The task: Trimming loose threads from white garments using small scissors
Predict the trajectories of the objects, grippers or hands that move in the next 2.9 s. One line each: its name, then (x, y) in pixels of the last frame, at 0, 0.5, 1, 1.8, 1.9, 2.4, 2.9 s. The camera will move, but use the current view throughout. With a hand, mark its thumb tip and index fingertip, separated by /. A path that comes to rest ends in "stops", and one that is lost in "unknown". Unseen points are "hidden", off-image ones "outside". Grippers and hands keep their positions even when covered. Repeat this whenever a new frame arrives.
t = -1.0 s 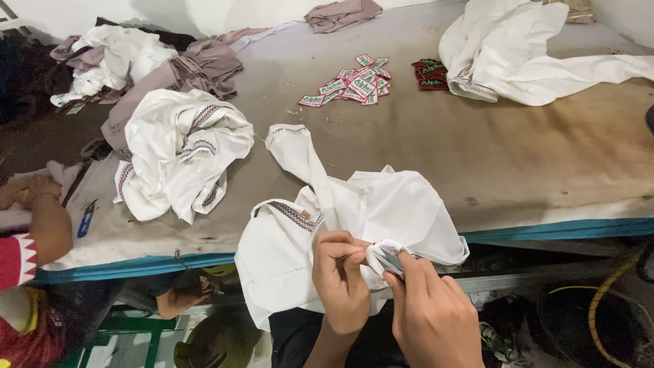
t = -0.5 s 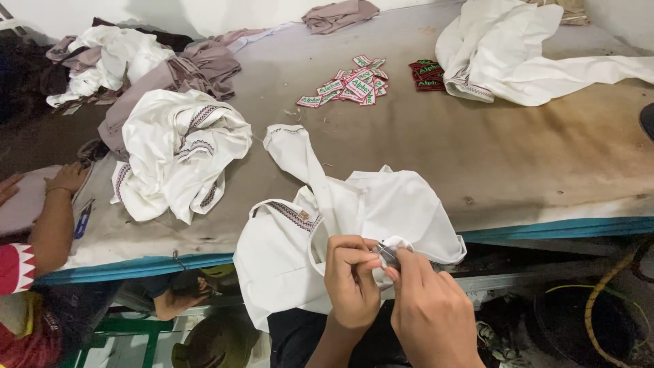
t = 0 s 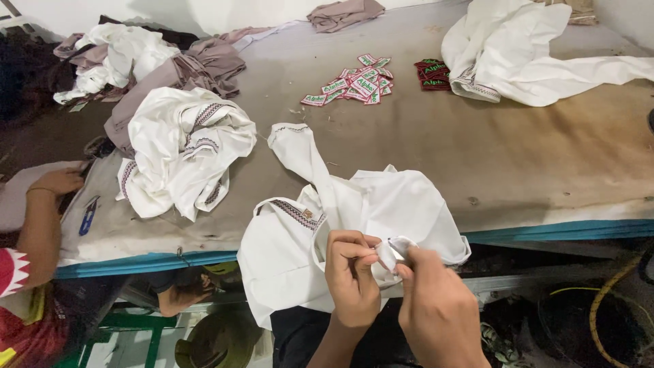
white shirt with patterned trim: (347, 225) (348, 233) (342, 235) (321, 243) (320, 244) (321, 236) (340, 243)
small metal thread scissors: (402, 251) (442, 262) (449, 268) (400, 237) (403, 234) (398, 241) (381, 307)
left hand: (363, 250)/(370, 254) (223, 226)/(148, 240) (428, 306)/(385, 248) (253, 206)/(236, 241) (247, 207)/(241, 238) (348, 259)/(345, 220) (329, 315)/(326, 301)
right hand: (404, 268)/(409, 254) (405, 258)/(402, 269) (419, 267)/(406, 250) (368, 242)/(372, 248) (373, 236)/(375, 241) (367, 243)/(372, 254) (383, 326)/(384, 304)

